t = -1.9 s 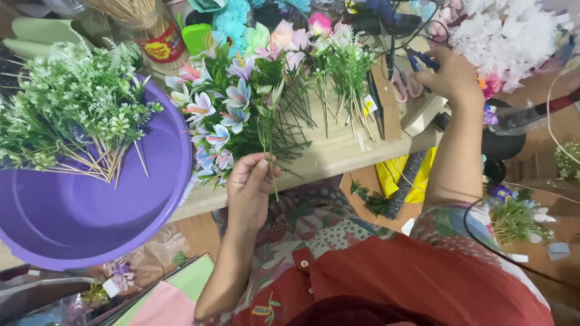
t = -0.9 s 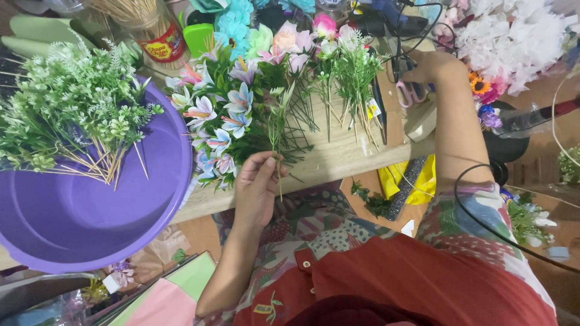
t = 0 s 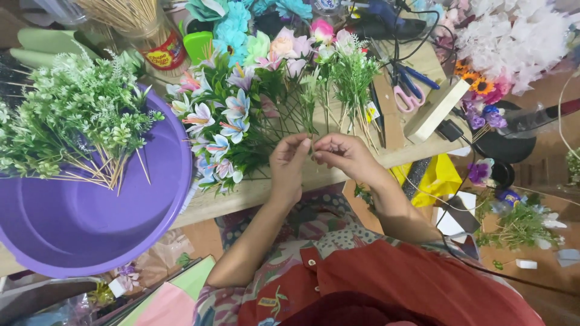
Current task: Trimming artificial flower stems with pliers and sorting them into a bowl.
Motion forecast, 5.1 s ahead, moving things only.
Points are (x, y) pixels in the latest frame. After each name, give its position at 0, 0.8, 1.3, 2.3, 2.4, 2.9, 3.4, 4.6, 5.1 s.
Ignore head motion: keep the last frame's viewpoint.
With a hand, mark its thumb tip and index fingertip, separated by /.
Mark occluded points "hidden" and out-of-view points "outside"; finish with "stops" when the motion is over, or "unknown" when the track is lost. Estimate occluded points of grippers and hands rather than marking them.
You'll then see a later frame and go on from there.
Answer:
feathery green sprig on stick: (309, 110) (336, 92) hidden hidden hidden hidden hidden hidden hidden
green fern sprig on stick: hidden hidden hidden (39, 145) (40, 156) (257, 135) (362, 78) hidden hidden
yellow-green leafy sprig on stick: hidden hidden hidden hidden hidden hidden hidden (36, 164) (257, 138)
left hand: (309, 140)/(308, 135) (222, 210)/(226, 199) (117, 165)/(120, 167) (51, 184)/(59, 182) (80, 194)/(89, 188) (257, 187)/(251, 167) (233, 198)/(237, 191) (94, 171)/(94, 170) (279, 167)/(268, 166)
right hand: (316, 155)/(311, 148) (340, 120)/(342, 119) (257, 133)/(256, 131) (248, 169)/(246, 164) (239, 176)/(235, 168) (269, 178)/(265, 169) (366, 111)/(366, 105) (259, 153)/(255, 149) (275, 169)/(276, 158)

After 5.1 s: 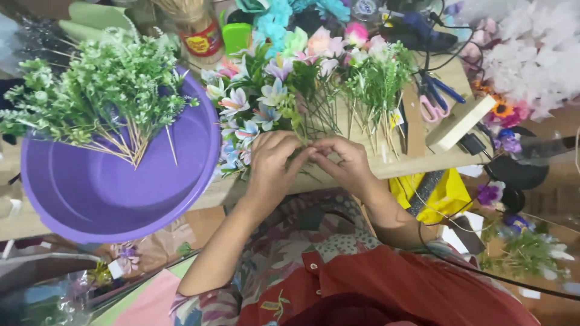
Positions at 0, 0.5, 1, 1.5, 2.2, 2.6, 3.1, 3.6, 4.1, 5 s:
yellow-green leafy sprig on stick: (295, 122) (373, 90) hidden hidden hidden hidden hidden hidden hidden hidden
white-tipped green sprig on stick: hidden hidden hidden hidden hidden hidden (108, 107) (246, 122) (364, 96) hidden
left hand: (314, 152)/(304, 150) (290, 166)/(294, 158) (152, 145)/(141, 140) (180, 157)/(168, 155) (137, 137)/(143, 139) (143, 136)/(149, 138) (124, 143)/(121, 141) (259, 167)/(258, 167) (306, 164)/(306, 152) (143, 144)/(147, 145)
right hand: (307, 155)/(310, 145) (374, 121)/(379, 111) (344, 114)/(340, 109) (269, 144)/(263, 142) (268, 160)/(263, 157) (265, 163)/(260, 160) (266, 160)/(261, 157) (261, 174)/(258, 168) (361, 132)/(364, 122) (271, 141)/(269, 138)

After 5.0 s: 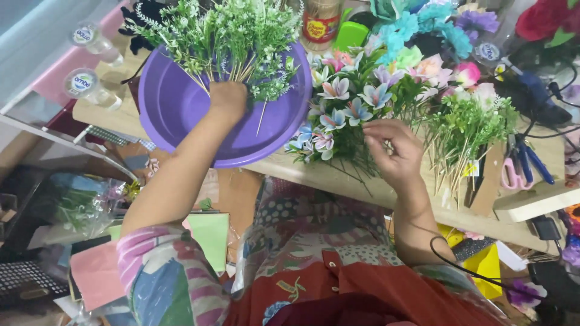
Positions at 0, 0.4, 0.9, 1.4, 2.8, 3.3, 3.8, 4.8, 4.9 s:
white-flowered leafy sprig on stick: hidden hidden (239, 57) (292, 88) (293, 87) (335, 118) (325, 120) (455, 129) (489, 126)
left hand: (236, 96)/(238, 98) (238, 98)/(238, 100) (245, 74)/(247, 71) (295, 106)/(292, 99) (309, 129)/(309, 125) (335, 149)/(340, 144) (333, 135)/(346, 138) (389, 171)/(398, 156) (380, 173)/(389, 163)
right hand: (367, 134)/(365, 131) (347, 141)/(343, 139) (332, 132)/(328, 127) (297, 121)/(299, 117) (379, 146)/(379, 139) (331, 160)/(335, 149) (338, 166)/(341, 157) (432, 173)/(439, 165) (460, 164)/(469, 156)

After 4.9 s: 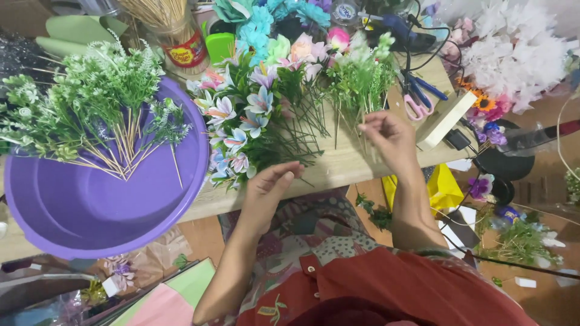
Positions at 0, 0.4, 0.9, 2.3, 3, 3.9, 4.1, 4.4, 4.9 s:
thin green sprig on stick: hidden hidden hidden (296, 114) (364, 81) hidden hidden hidden hidden
small leafy sprig on stick: hidden hidden hidden hidden hidden (84, 114) (132, 119) (193, 120) (382, 57)
left hand: (293, 175)/(297, 161) (225, 185)/(230, 177) (128, 153)/(135, 149) (279, 174)/(276, 154) (146, 171)/(143, 166) (112, 139)/(113, 144) (161, 150)/(166, 152) (218, 156)/(217, 159) (209, 203)/(188, 188)
right hand: (359, 128)/(363, 118) (377, 110)/(383, 99) (314, 127)/(311, 122) (313, 152)/(313, 143) (368, 100)/(372, 91) (214, 147)/(204, 142) (188, 158)/(175, 135) (210, 152)/(207, 142) (384, 88)/(387, 81)

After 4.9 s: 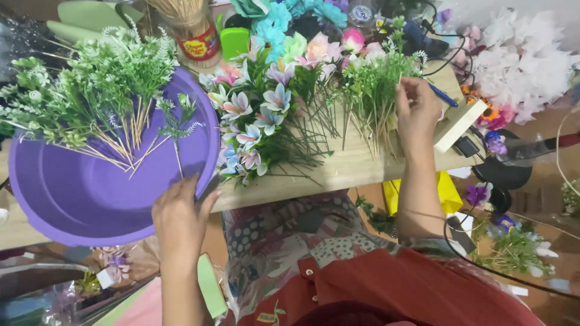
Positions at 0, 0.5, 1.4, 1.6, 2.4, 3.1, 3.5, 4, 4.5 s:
small leafy sprig on stick: (399, 56) (381, 66) hidden hidden hidden hidden hidden hidden hidden
white-budded sprig on stick: hidden hidden (139, 114) (151, 112) (166, 90) (372, 58) (376, 78) hidden hidden
left hand: (220, 194)/(199, 178) (230, 201)/(207, 184) (161, 149)/(167, 154) (149, 150)/(157, 153) (176, 130)/(185, 130) (153, 154)/(153, 150) (117, 166)/(119, 166) (138, 156)/(144, 154) (124, 167)/(125, 162)
right hand: (398, 87)/(401, 80) (385, 86)/(389, 78) (243, 114)/(232, 124) (325, 87)/(298, 93) (183, 155)/(179, 129) (362, 110)/(365, 103) (364, 120)/(362, 115) (347, 113)/(348, 104) (232, 174)/(225, 167)

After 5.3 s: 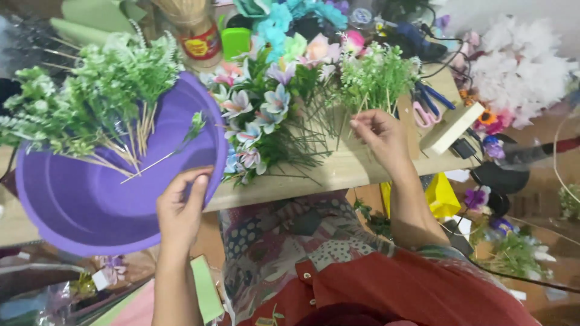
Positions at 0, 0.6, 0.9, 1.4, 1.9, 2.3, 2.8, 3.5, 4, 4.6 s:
bushy green sprig on stick: (364, 92) (378, 88) hidden hidden hidden hidden hidden hidden hidden hidden
sparse sprig with curled frond: (179, 147) (179, 147) (183, 140) (178, 125) (175, 139) (306, 106) (385, 80) hidden hidden hidden
small white-tipped sprig on stick: hidden hidden hidden hidden hidden hidden hidden hidden (117, 131) (184, 146)
left hand: (204, 177)/(210, 169) (173, 172)/(175, 169) (154, 160)/(157, 157) (153, 149)/(155, 146) (226, 159)/(226, 157) (287, 165)/(275, 143) (260, 180)/(265, 175) (134, 134)/(126, 139) (131, 150)/(129, 151) (221, 172)/(218, 169)
right hand: (354, 125)/(355, 118) (382, 111)/(388, 105) (316, 119)/(312, 118) (285, 150)/(283, 147) (259, 174)/(251, 158) (327, 148)/(325, 141) (380, 124)/(382, 112) (255, 154)/(250, 152) (215, 170)/(208, 168) (223, 178)/(220, 164)

